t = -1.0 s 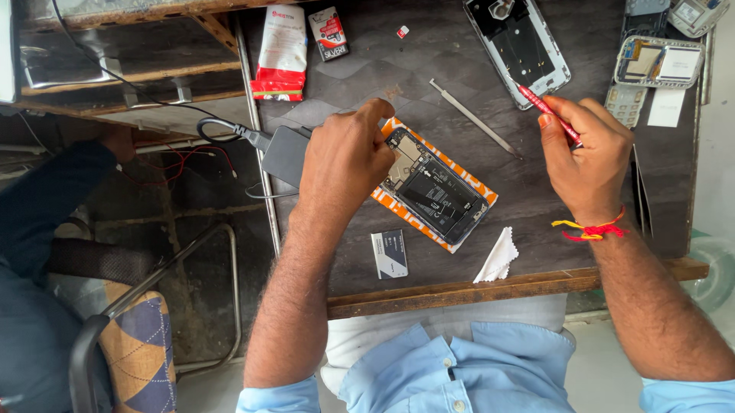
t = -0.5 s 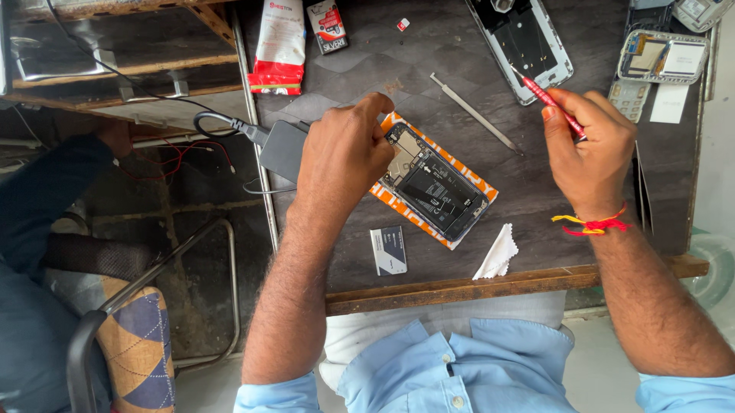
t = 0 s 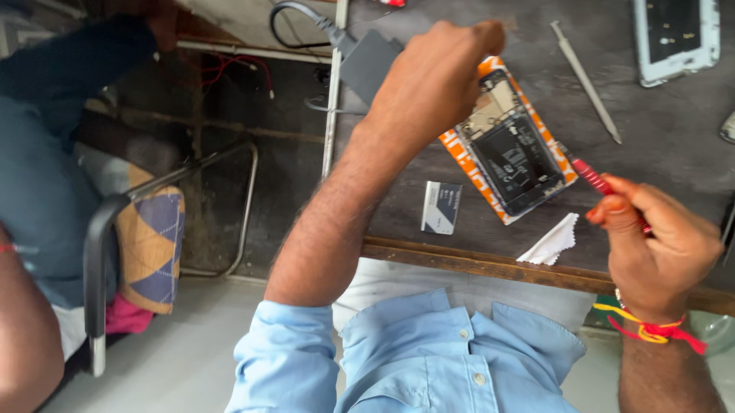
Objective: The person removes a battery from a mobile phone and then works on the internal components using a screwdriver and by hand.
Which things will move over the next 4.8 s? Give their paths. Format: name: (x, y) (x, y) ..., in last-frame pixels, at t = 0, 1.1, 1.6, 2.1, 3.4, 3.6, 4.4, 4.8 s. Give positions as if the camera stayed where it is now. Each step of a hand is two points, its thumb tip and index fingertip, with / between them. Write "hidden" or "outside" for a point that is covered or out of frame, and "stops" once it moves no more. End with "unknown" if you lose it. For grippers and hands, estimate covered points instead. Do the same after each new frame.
red precision screwdriver: (602, 187) (645, 192) (626, 216) (614, 233) (625, 226) (618, 222) (552, 239) (554, 237)
left hand: (473, 62)/(492, 45) (459, 45)/(493, 4) (504, 70)/(524, 46) (572, 221)/(590, 208) (509, 109)/(525, 56) (511, 112)/(525, 60) (524, 125)/(531, 100) (521, 150)/(537, 143)
right hand: (608, 183)/(609, 177) (654, 204)/(650, 192) (636, 225)/(640, 213) (621, 240)/(631, 226) (630, 228)/(635, 221) (626, 226)/(633, 216) (560, 244)/(569, 234) (562, 242)/(571, 231)

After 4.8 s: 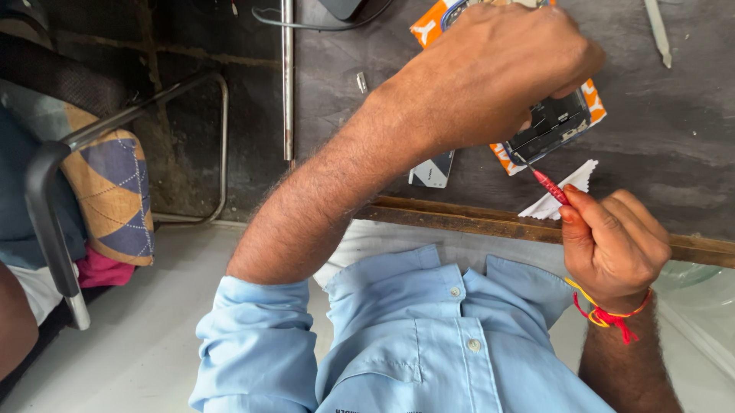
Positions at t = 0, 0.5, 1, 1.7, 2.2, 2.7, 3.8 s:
red precision screwdriver: (556, 193) (555, 191) (590, 200) (594, 180) (593, 175) (605, 162) (585, 162)
left hand: (527, 88)/(549, 78) (530, 99)/(550, 89) (533, 127)/(578, 112) (539, 115)/(545, 106) (548, 99)/(539, 92) (545, 91)/(538, 88) (545, 95)/(549, 89)
right hand: (564, 198)/(576, 186) (563, 196)/(573, 182) (595, 205)/(612, 196) (587, 200)/(651, 167) (594, 190)/(656, 154) (614, 179)/(634, 139) (572, 167)/(597, 157)

